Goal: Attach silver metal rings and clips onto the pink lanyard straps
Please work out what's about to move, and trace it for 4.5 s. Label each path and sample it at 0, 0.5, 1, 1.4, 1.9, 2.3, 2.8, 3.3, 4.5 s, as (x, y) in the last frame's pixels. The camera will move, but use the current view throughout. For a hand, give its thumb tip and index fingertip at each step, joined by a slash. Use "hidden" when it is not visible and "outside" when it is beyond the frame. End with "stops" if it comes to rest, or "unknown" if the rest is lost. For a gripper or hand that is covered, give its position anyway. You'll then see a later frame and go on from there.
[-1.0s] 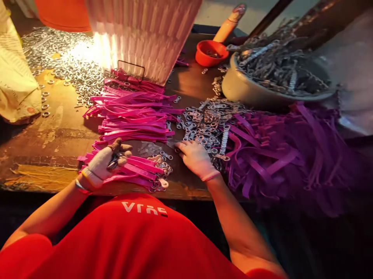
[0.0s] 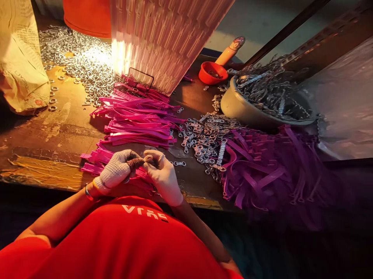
handful of silver metal rings: (131, 172) (130, 169) (133, 161) (136, 164) (125, 155) (116, 148) (106, 140) (124, 164) hidden
silver metal clip: (146, 160) (144, 157) (148, 154) (159, 146) (172, 137) (147, 127) (126, 133) (141, 150) (150, 168)
pink lanyard strap: hidden hidden hidden hidden hidden (127, 128) (122, 128) (146, 134) (145, 148)
left hand: (145, 158)/(140, 164) (147, 152)/(139, 161) (151, 147)/(142, 158) (152, 150)/(144, 160) (155, 109)/(157, 108) (116, 116)/(115, 111) (118, 123)/(121, 125) (138, 144)/(136, 152) (152, 171)/(149, 177)
right hand: (144, 162)/(145, 153) (146, 159)/(145, 163) (149, 152)/(143, 144) (148, 155)/(152, 164) (174, 140)/(168, 139) (148, 130)/(146, 131) (128, 133)/(127, 138) (143, 151)/(138, 146) (149, 174)/(153, 171)

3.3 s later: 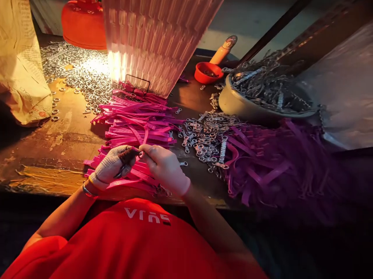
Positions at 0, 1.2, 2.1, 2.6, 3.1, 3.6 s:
handful of silver metal rings: (125, 168) hidden (142, 165) (138, 168) (145, 168) (145, 173)
silver metal clip: (141, 153) (151, 171) hidden hidden hidden hidden
silver metal clip: (183, 164) (183, 164) (182, 163) (152, 159) (163, 151) (162, 163)
pink lanyard strap: (145, 138) (145, 151) hidden hidden hidden hidden
left hand: (137, 148)/(136, 156) (153, 174)/(151, 180) (147, 148)/(155, 156) (149, 156)/(146, 165) (160, 160)/(151, 167) (158, 162)/(150, 173)
right hand: (143, 155)/(138, 150) (151, 177)/(155, 174) (183, 163)/(181, 162) (152, 162)/(147, 149) (167, 153)/(162, 147) (164, 165)/(159, 154)

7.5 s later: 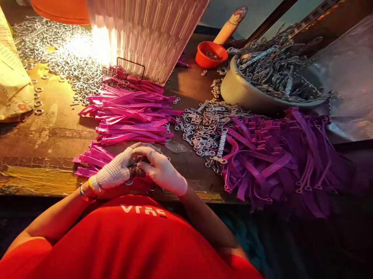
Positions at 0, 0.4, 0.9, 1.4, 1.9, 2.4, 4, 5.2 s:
handful of silver metal rings: (133, 172) (123, 180) (123, 174) (123, 167) (123, 161) hidden hidden (131, 169)
silver metal clip: (139, 159) (144, 160) (149, 151) (138, 152) (138, 146) (162, 131) hidden hidden
pink lanyard strap: hidden hidden hidden hidden hidden (127, 124) (133, 161) hidden
left hand: (143, 169)/(147, 150) (142, 165)/(141, 167) (133, 168)/(141, 149) (136, 155)/(132, 161) (135, 144)/(132, 150) (158, 129)/(162, 129) unknown
right hand: (139, 163)/(133, 153) (141, 165)/(139, 155) (146, 153)/(148, 147) (136, 154)/(132, 146) (141, 148)/(141, 154) (164, 134)/(160, 136) (143, 172)/(148, 168) (154, 157)/(152, 146)

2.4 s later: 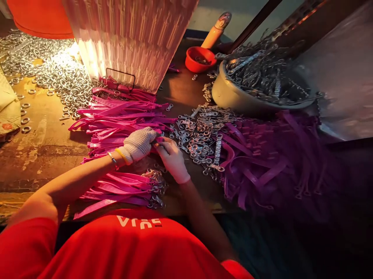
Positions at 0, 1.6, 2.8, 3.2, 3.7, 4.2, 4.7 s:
silver metal clip: hidden hidden (150, 169) (137, 178) (163, 153) (163, 161) (170, 164)
pink lanyard strap: (119, 138) (128, 178) hidden hidden hidden hidden hidden
right hand: (158, 147)/(154, 148) (139, 189)/(144, 183) (149, 175)/(146, 163) (140, 183)/(139, 188) (164, 155)/(159, 153) (163, 161)/(158, 158) (172, 166)/(166, 159)

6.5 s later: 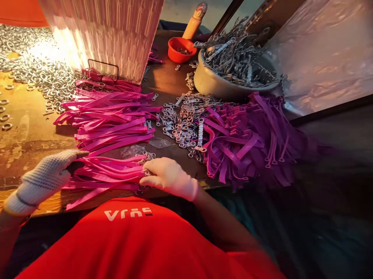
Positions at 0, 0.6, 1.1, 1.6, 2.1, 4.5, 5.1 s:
silver metal clip: hidden (161, 126) (129, 157) (123, 168) (150, 142) hidden hidden
silver metal clip: hidden hidden (167, 147) (167, 147) (167, 147) (165, 143) (143, 152)
pink lanyard strap: hidden hidden hidden hidden (138, 122) (113, 165) hidden
left hand: (86, 165)/(88, 157) (117, 159)/(119, 159) (118, 160)/(121, 162) (124, 171)/(122, 174) (142, 133)/(144, 134) unknown
right hand: (140, 172)/(146, 169) (163, 128)/(163, 129) (127, 161)/(125, 155) (125, 171)/(118, 171) (150, 146)/(146, 148) (163, 148)/(164, 146) (144, 155)/(140, 148)

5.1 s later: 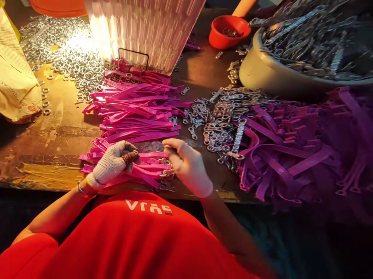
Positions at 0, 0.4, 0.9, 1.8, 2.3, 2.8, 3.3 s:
silver metal clip: (166, 147) (144, 151) (148, 146) (155, 139) (161, 131) (150, 147) (148, 156)
pink lanyard strap: hidden hidden hidden hidden (144, 111) (141, 134) (128, 142)
left hand: (139, 154)/(137, 152) (139, 165)/(134, 150) (133, 136)/(127, 130) (156, 126)/(155, 125) (138, 116)/(141, 117) (151, 147)/(143, 154) (144, 167)/(146, 167)
right hand: (166, 151)/(163, 143) (141, 158)/(140, 148) (135, 170)/(138, 174) (154, 139)/(154, 146) (165, 133)/(159, 128) (155, 148)/(151, 143) (151, 159)/(148, 154)

